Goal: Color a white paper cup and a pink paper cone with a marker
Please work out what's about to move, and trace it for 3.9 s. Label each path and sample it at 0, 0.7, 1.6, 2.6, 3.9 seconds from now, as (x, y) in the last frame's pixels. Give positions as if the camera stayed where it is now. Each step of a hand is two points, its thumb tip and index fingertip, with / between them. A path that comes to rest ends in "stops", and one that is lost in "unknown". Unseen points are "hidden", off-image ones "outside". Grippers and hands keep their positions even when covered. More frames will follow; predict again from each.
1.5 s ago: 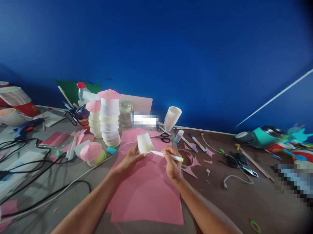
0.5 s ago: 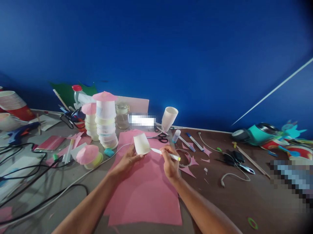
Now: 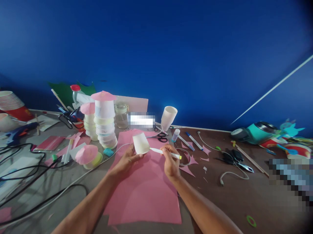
white marker with yellow tip: (165, 153) (165, 153) (165, 154) (165, 154) (159, 161)
right hand: (164, 148)/(162, 154) (164, 148)/(162, 154) (163, 149)/(161, 154) (164, 148)/(161, 154) (152, 156)/(150, 156)

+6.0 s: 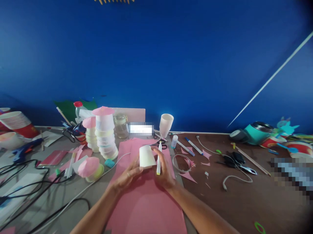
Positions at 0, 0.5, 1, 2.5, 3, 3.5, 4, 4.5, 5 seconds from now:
white paper cup with yellow coloring: (147, 157) (145, 160) (146, 163) (143, 162) stops
white marker with yellow tip: (159, 159) (160, 159) (163, 164) (161, 164) (162, 163) (162, 162) (159, 164) stops
left hand: (143, 167)/(146, 151) (148, 168)/(142, 152) (144, 169)/(140, 154) stops
right hand: (153, 163)/(153, 149) (154, 167)/(154, 150) (160, 160)/(154, 162) (155, 159)/(154, 165) (156, 158)/(156, 166) (157, 156)/(157, 165) (152, 161)/(151, 165) stops

